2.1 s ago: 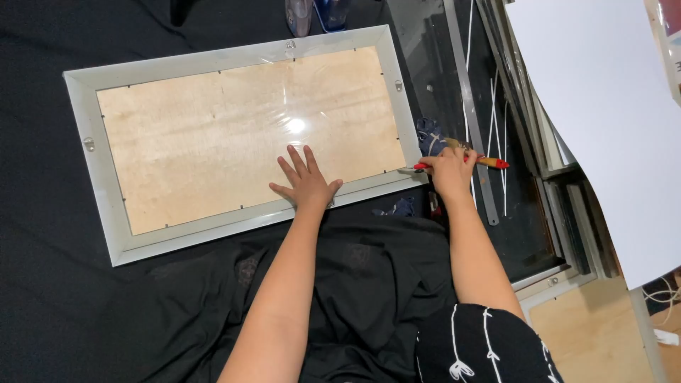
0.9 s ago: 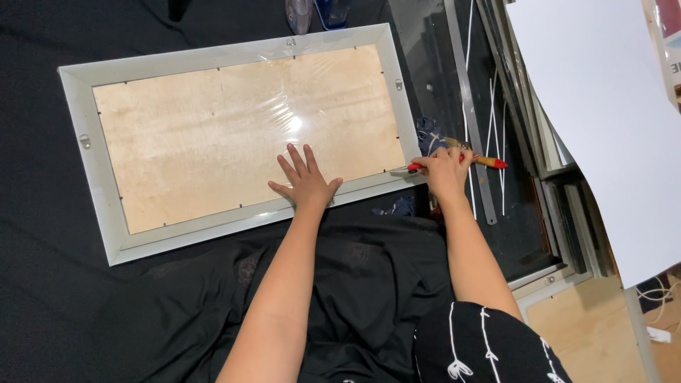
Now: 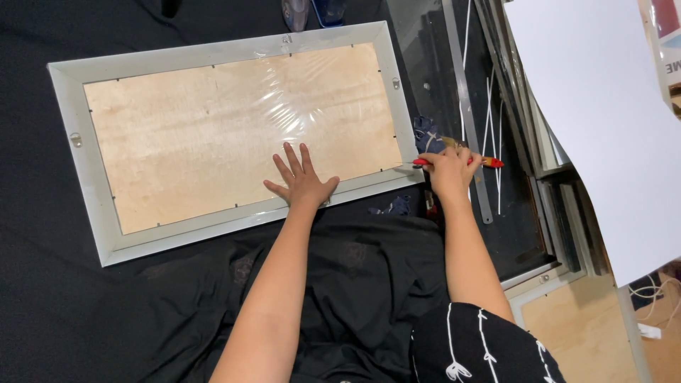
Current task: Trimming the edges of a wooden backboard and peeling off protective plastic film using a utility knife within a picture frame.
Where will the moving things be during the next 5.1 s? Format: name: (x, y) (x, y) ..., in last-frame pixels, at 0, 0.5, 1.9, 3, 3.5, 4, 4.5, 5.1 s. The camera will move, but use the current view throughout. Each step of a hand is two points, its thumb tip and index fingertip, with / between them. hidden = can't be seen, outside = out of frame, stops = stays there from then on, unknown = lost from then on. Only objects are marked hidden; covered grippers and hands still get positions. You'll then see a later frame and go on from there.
red utility knife: (434, 161) (418, 174) (418, 169) (434, 147) (397, 158) (365, 175) (308, 193) (194, 156)
left hand: (336, 176)/(301, 147) (366, 170)/(347, 139) (363, 167)/(343, 141) (294, 169)/(276, 152) (201, 206)/(153, 196) (173, 215)/(126, 202) (175, 212)/(134, 200) (168, 189)/(124, 174)
right hand: (423, 164)/(421, 158) (407, 179)/(403, 172) (409, 173)/(404, 165) (429, 146)/(434, 139) (390, 160)/(396, 158) (358, 184)/(366, 173) (301, 202)/(308, 190) (188, 170)/(189, 152)

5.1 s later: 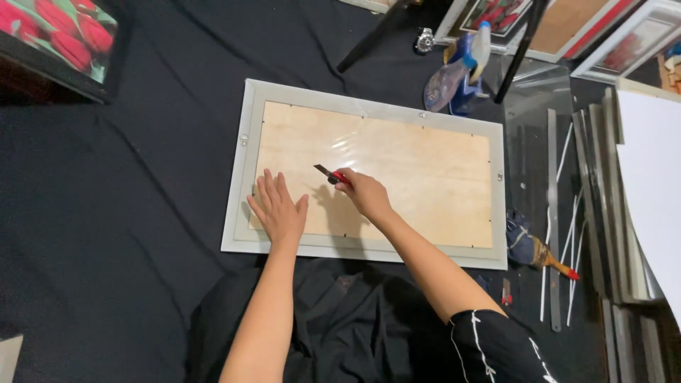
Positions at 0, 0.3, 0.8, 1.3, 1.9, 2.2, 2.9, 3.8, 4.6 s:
red utility knife: (342, 179) (323, 133) (304, 115) (305, 114) (303, 112) (305, 111) (311, 113) (303, 110) (328, 115)
right hand: (336, 188)/(337, 174) (306, 135)/(306, 128) (291, 118)/(286, 110) (292, 118)/(286, 109) (290, 118)/(284, 108) (293, 117)/(287, 107) (296, 118)/(292, 109) (288, 117)/(284, 108) (315, 118)/(310, 112)

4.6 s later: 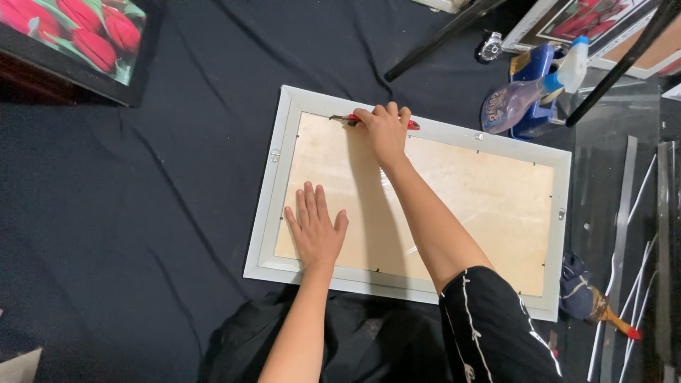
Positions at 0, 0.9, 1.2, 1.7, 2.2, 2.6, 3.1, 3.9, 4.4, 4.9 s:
red utility knife: (375, 121) (384, 120) (397, 122) (370, 115) (385, 122) (397, 123) (407, 125) (431, 131) (437, 134) (449, 137)
right hand: (360, 123)/(354, 116) (367, 125)/(363, 117) (379, 129)/(375, 119) (352, 119)/(348, 110) (369, 127)/(365, 117) (379, 129)/(376, 119) (389, 131)/(385, 121) (412, 135)/(409, 127) (419, 136)/(416, 129) (430, 140)/(429, 132)

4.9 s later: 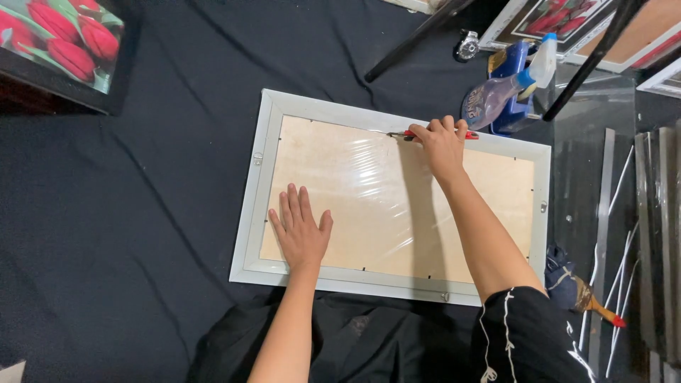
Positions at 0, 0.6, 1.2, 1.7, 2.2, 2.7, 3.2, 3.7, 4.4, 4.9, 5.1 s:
red utility knife: (432, 134) (361, 118) (369, 119) (417, 132) (451, 165) (426, 145) (423, 139) (425, 141) (428, 140) (437, 141) (431, 138)
left hand: (328, 214)/(304, 191) (330, 213)/(306, 193) (330, 214)/(305, 193) (330, 215)/(306, 194) (357, 210)/(343, 187) (397, 201)/(377, 176) stops
right hand: (413, 138)/(411, 129) (343, 122)/(341, 112) (352, 123)/(347, 116) (400, 137)/(396, 128) (434, 161)/(435, 153) (405, 149)/(406, 140) (402, 146)/(402, 136) (403, 148)/(403, 138) (406, 147)/(406, 138) (416, 150)/(416, 139) (407, 146)/(408, 135)

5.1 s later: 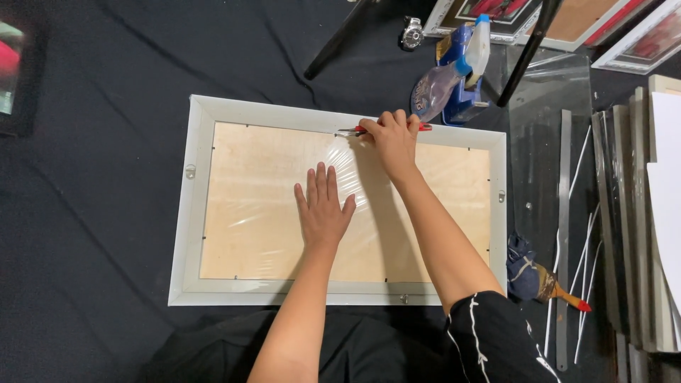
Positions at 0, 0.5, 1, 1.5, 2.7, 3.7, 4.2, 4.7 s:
red utility knife: (385, 129) (387, 131) (394, 134) (409, 134) (432, 137) (451, 138) (454, 141) (395, 132)
right hand: (361, 138)/(361, 127) (365, 140)/(365, 129) (373, 142)/(373, 132) (387, 142)/(386, 133) (409, 143)/(409, 135) (428, 146)/(428, 136) (436, 145)/(432, 137) (374, 140)/(375, 127)

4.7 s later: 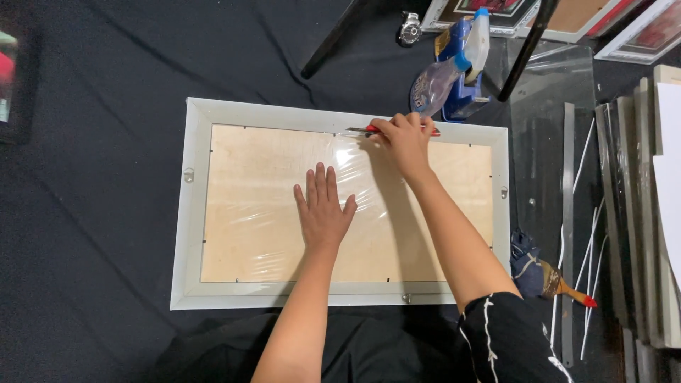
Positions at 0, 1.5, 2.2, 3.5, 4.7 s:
red utility knife: (393, 130) (488, 249) (486, 247) (439, 147) (448, 143)
left hand: (353, 198)/(331, 171) (350, 206)/(330, 178) (411, 223)/(390, 193) (406, 226)/(393, 198) (405, 227)/(392, 198)
right hand: (372, 138)/(372, 125) (489, 246)/(486, 243) (501, 227)/(490, 230) (413, 150)/(417, 143) (424, 151)/(422, 140)

